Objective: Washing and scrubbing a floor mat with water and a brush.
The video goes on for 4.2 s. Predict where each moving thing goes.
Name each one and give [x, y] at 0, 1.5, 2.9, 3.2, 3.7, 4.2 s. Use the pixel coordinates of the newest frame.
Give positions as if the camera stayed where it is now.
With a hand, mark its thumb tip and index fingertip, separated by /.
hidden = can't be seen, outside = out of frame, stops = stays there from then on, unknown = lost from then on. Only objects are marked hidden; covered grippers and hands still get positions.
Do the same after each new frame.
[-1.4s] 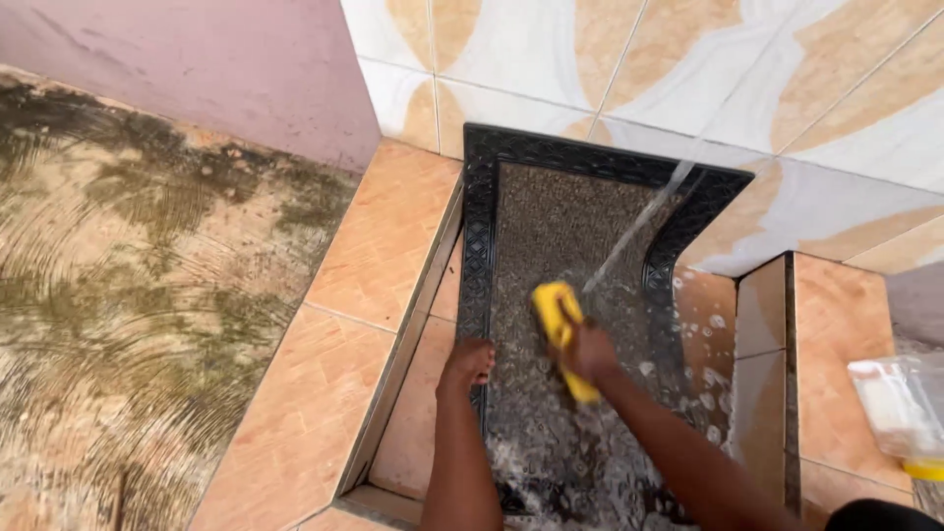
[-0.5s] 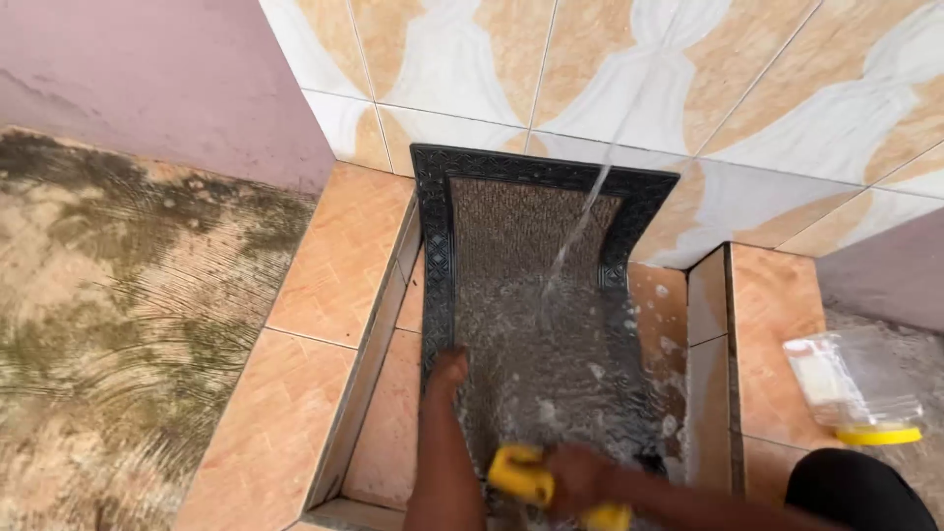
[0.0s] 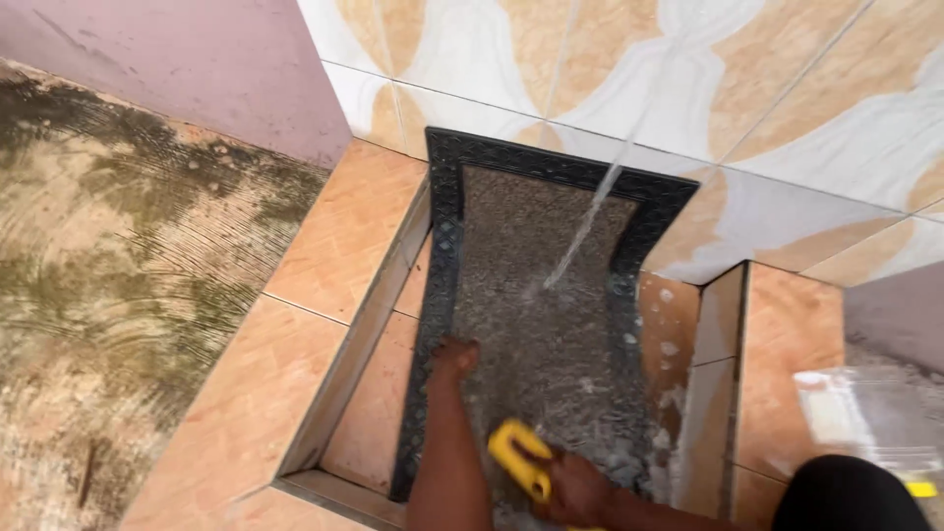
brown floor mat with black rubber border: [531, 324] [524, 307] [528, 309] [524, 313] [542, 317] [545, 312]
yellow scrub brush: [534, 472] [594, 324] [608, 453] [619, 372] [599, 209] [586, 226]
left hand: [474, 341]/[439, 341] [519, 378]/[535, 344] [547, 375]/[532, 347] [529, 362]/[513, 336] [502, 303]/[480, 295] [519, 250]/[502, 245]
right hand: [531, 458]/[523, 415] [567, 327]/[592, 281] [589, 461]/[618, 411] [595, 374]/[635, 329] [590, 229]/[602, 182] [574, 254]/[572, 202]

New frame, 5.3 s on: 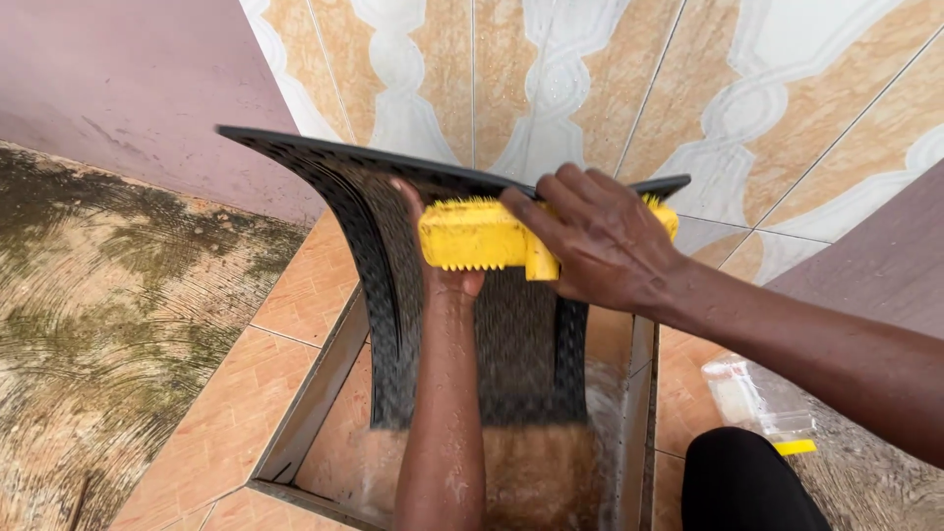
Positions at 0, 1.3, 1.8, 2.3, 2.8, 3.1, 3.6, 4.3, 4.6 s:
brown floor mat with black rubber border: [494, 302] [481, 325] [462, 286] [465, 304] [470, 301] [473, 300] [475, 302] [474, 301] [500, 304]
yellow scrub brush: [538, 236] [489, 289] [500, 313] [517, 364] [540, 384] [561, 369] [540, 390] stops
left hand: [395, 195]/[456, 182] [485, 357]/[467, 336] [483, 401]/[470, 372] [465, 422]/[470, 366] [478, 419]/[472, 361] [490, 415]/[472, 361] [501, 408]/[478, 362] [527, 336]/[508, 300] [538, 270]/[518, 246]
right hand: [563, 256]/[512, 193] [493, 290]/[471, 265] [497, 338]/[484, 285] [496, 375]/[515, 332] [528, 380]/[555, 344] [539, 373]/[567, 342] [517, 392]/[542, 354] [516, 406]/[536, 366] [515, 399]/[542, 358]

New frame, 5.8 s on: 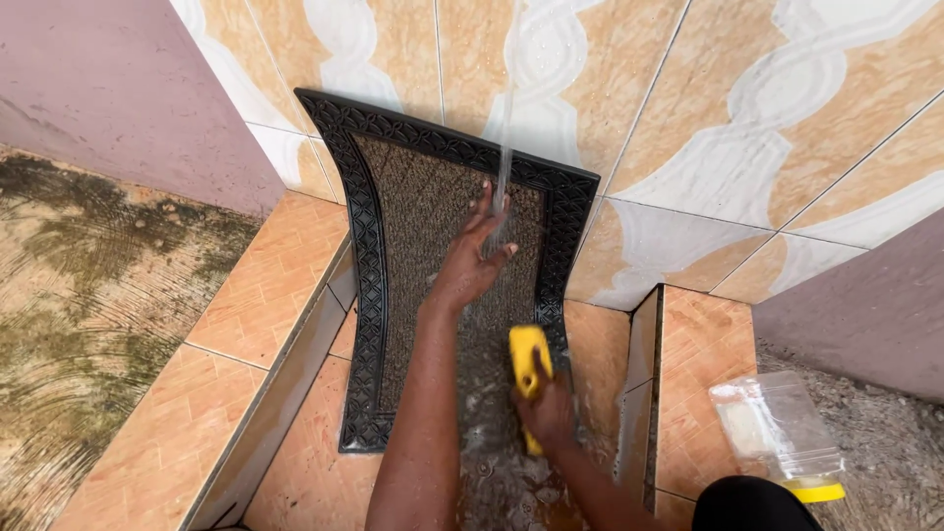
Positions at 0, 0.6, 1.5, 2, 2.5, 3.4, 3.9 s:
brown floor mat with black rubber border: [450, 265] [452, 279] [452, 295] [455, 294] [456, 304] [453, 309] [447, 311]
yellow scrub brush: [534, 383] [512, 390] [516, 374] [527, 381] [503, 462] [523, 429] [508, 394]
left hand: [517, 249]/[512, 195] [505, 284]/[501, 235] [452, 449]/[437, 369] [462, 449]/[439, 370] [446, 447]/[439, 370] [443, 460]/[398, 390] [446, 452]/[376, 424]
right hand: [514, 389]/[539, 347] [485, 426]/[487, 374] [491, 385]/[515, 333] [504, 388]/[524, 347] [487, 462]/[512, 418] [503, 435]/[524, 392] [487, 401]/[510, 370]

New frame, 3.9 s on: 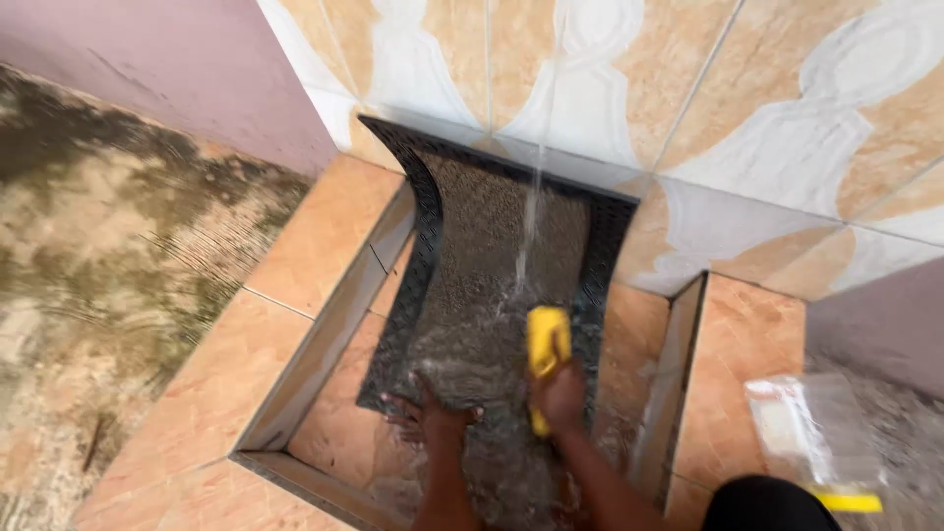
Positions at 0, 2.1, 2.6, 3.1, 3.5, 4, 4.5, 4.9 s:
brown floor mat with black rubber border: [494, 280] [487, 353] outside hidden hidden hidden hidden hidden
left hand: [482, 413]/[419, 379] [390, 496]/outside unknown

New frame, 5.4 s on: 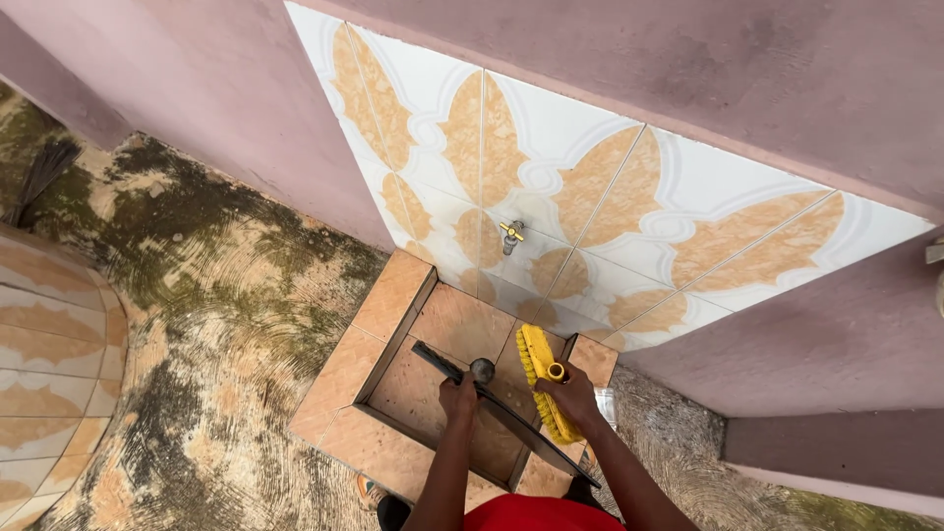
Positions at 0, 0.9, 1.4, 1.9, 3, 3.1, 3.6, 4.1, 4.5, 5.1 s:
brown floor mat with black rubber border: [504, 417] [498, 378] [500, 337] [510, 322] [506, 305] [508, 306] [505, 299] [493, 288] [489, 281] [476, 276]
yellow scrub brush: [547, 382] [516, 296] [491, 252] [503, 261] [536, 345] [541, 343] [602, 332] [587, 307] stops
left hand: [470, 376]/[470, 388] [462, 329]/[461, 340] [481, 283]/[480, 293] [474, 283]/[472, 278] [498, 281]/[482, 294] [498, 282]/[480, 294] [481, 285]/[467, 296] [482, 278]/[470, 289] [482, 274]/[476, 276] [477, 281]/[478, 284]
right hand: [536, 386]/[545, 363] [507, 302]/[517, 276] [485, 259]/[490, 233] [502, 275]/[509, 264] [539, 360]/[540, 346] [542, 356]/[544, 340] [594, 329]/[608, 324] [520, 294]/[538, 283] [506, 271]/[511, 268] [488, 272]/[499, 277]

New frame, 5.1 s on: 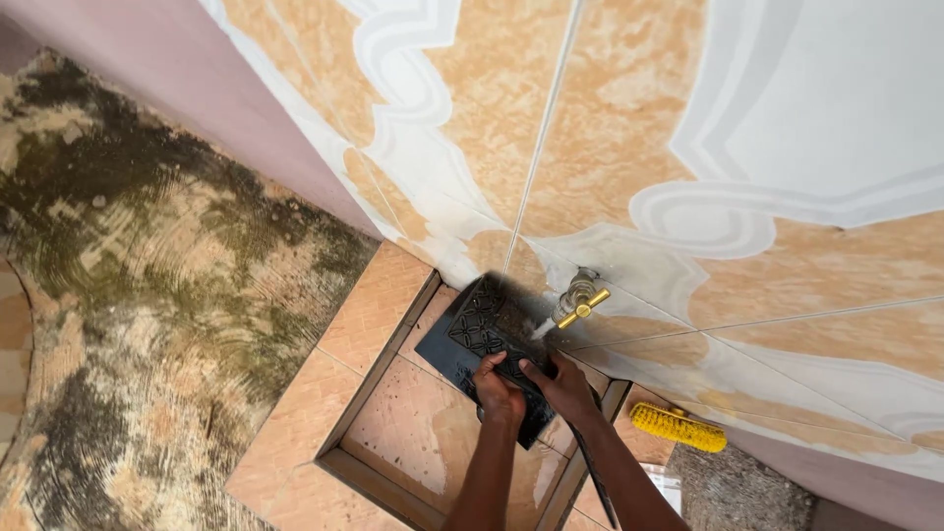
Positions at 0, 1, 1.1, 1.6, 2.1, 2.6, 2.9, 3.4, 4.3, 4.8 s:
brown floor mat with black rubber border: [499, 351] [523, 366] [520, 367] [526, 380] [516, 370] [513, 354] [516, 352] [523, 349] [578, 385] [577, 395]
left hand: [498, 353]/[499, 354] [518, 335]/[518, 339] [515, 345]/[523, 348] [543, 332]/[539, 336] [537, 332]/[533, 342] [523, 326]/[524, 334] [526, 320]/[529, 338] [522, 341]/[523, 359] [532, 347]/[516, 347] [533, 353]/[513, 342]
right hand: [522, 363]/[536, 359] [548, 394]/[558, 363] [549, 395]/[562, 368] [510, 326]/[533, 324] [524, 326]/[534, 334] [527, 335]/[522, 333] [540, 359]/[534, 337] [557, 358]/[556, 363] [582, 432]/[583, 423] [628, 450]/[606, 436]

